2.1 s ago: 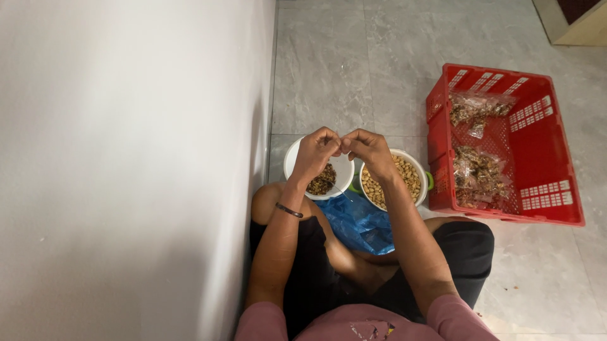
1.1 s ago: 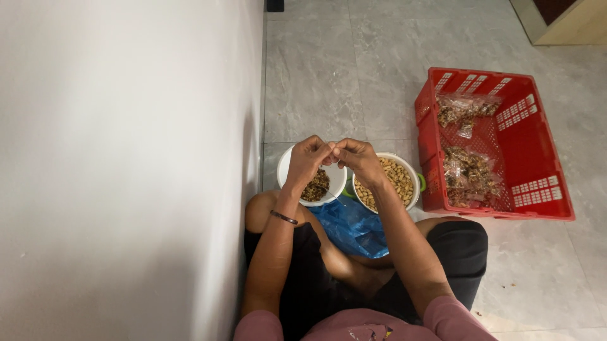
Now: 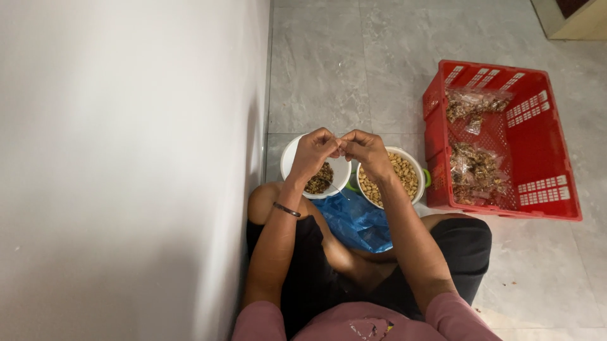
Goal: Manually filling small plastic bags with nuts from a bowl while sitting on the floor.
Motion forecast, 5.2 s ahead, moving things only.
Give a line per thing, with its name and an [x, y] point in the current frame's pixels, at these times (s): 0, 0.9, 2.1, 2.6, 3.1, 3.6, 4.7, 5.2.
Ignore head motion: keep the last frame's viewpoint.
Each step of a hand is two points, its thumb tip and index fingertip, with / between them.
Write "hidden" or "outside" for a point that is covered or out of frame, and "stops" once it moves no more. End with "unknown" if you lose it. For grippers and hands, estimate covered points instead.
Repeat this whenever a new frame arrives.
small clear plastic bag: [340, 150] [336, 149] [334, 143] [321, 123] [318, 105] [319, 118] [314, 126] [316, 133]
metal spoon: hidden hidden hidden hidden [334, 177] [337, 168] [347, 168] [377, 135]
left hand: [341, 139]/[336, 149] [333, 144]/[327, 152] [346, 148]/[338, 132] [335, 126]/[326, 108] [330, 106]/[320, 90] [338, 125]/[327, 105] [330, 130]/[324, 111] [334, 134]/[322, 118]
right hand: [341, 143]/[340, 143] [341, 146]/[338, 147] [345, 143]/[338, 142] [356, 198]/[340, 180] [343, 176]/[337, 173] [354, 167]/[346, 166] [373, 158]/[361, 162] [418, 123]/[402, 128]

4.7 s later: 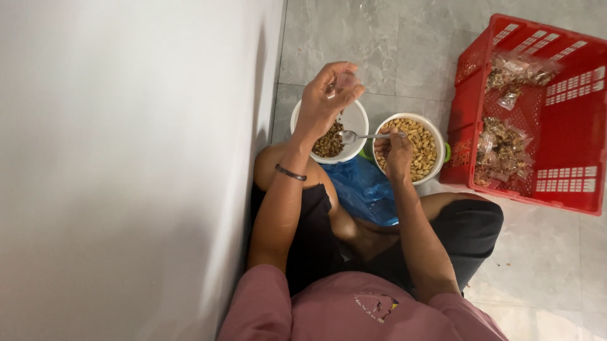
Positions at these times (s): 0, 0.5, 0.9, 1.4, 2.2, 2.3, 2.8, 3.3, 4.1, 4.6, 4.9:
small clear plastic bag: [342, 85] [342, 95] [358, 96] [365, 90] [345, 104] [345, 104] [344, 104] [345, 100] [391, 129] stops
metal spoon: [366, 136] [408, 103] [418, 75] [416, 76] [350, 146] [354, 144] [352, 147] [351, 149] [358, 153] stops
left hand: [361, 93]/[356, 69] [363, 98]/[352, 76] [377, 103]/[364, 81] [379, 103]/[365, 69] [345, 82]/[363, 77] [347, 82]/[364, 77] [347, 82]/[363, 77] [344, 76]/[365, 76] [388, 124]/[393, 112] [385, 135]/[387, 125] [387, 133]/[385, 128]
right hand: [397, 129]/[383, 131] [460, 96]/[439, 99] [482, 53]/[455, 65] [461, 80]/[437, 79] [366, 148]/[360, 146] [370, 146]/[363, 143] [360, 154]/[358, 150] [363, 151]/[364, 146] [399, 135]/[402, 133] stops

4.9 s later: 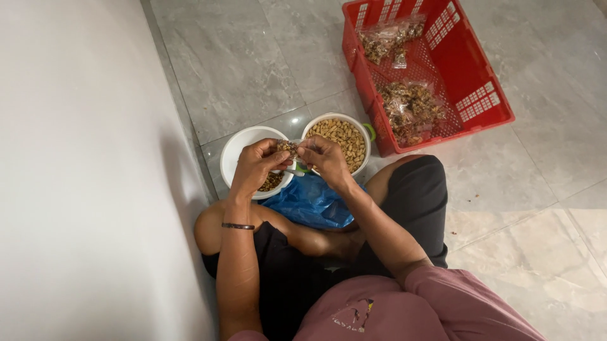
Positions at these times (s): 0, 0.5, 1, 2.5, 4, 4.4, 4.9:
small clear plastic bag: [290, 149] [290, 150] [286, 144] [265, 134] [261, 139] [269, 141] [270, 144]
left hand: [288, 153]/[287, 148] [283, 146]/[283, 144] [282, 150]/[278, 141] [245, 133]/[250, 128] [259, 136]/[250, 122] [262, 137]/[257, 124] [263, 137]/[257, 127]
right hand: [298, 151]/[300, 147] [297, 149]/[297, 146] [292, 146]/[292, 143] [277, 129]/[281, 131] [276, 141]/[278, 144] [273, 141]/[276, 141] [270, 138]/[271, 139]

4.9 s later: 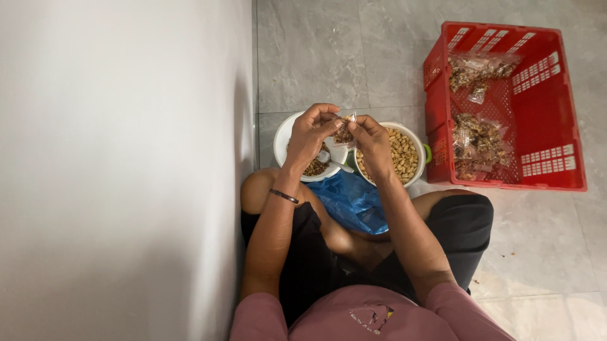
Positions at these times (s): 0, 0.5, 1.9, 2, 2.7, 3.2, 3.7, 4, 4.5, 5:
small clear plastic bag: [344, 130] [444, 106] hidden hidden hidden hidden hidden hidden hidden hidden
small clear plastic bag: hidden hidden hidden hidden hidden [367, 202] [379, 151] [372, 155] [389, 139] [339, 136]
left hand: [340, 121]/[337, 110] [324, 109]/[325, 104] [299, 100]/[301, 97] [298, 101]/[302, 100] [295, 107]/[299, 105] [299, 109]/[304, 104] [374, 158]/[376, 146] [365, 152]/[368, 150] [354, 144]/[355, 134] [342, 131]/[335, 142]
right hand: [348, 124]/[347, 125] [455, 99]/[452, 104] [358, 212]/[353, 208] [361, 222]/[356, 211] [371, 214]/[367, 209] [373, 206]/[370, 202] [388, 153]/[388, 156] [386, 151]/[386, 150] [402, 134]/[403, 137] [336, 136]/[340, 134]

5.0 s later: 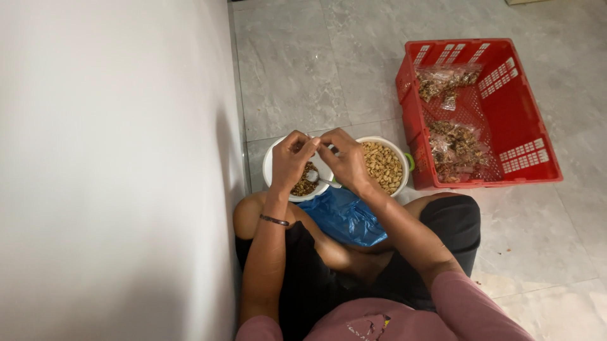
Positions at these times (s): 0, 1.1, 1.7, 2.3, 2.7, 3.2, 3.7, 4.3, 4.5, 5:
right hand: [313, 145]/[316, 143] [314, 154]/[316, 146] [316, 155]/[318, 145] [317, 154]/[317, 147] [318, 154]/[318, 146] [317, 155]/[317, 146] [322, 151]/[321, 149] [326, 147]/[323, 148] [319, 156]/[320, 146] [317, 156]/[318, 146]

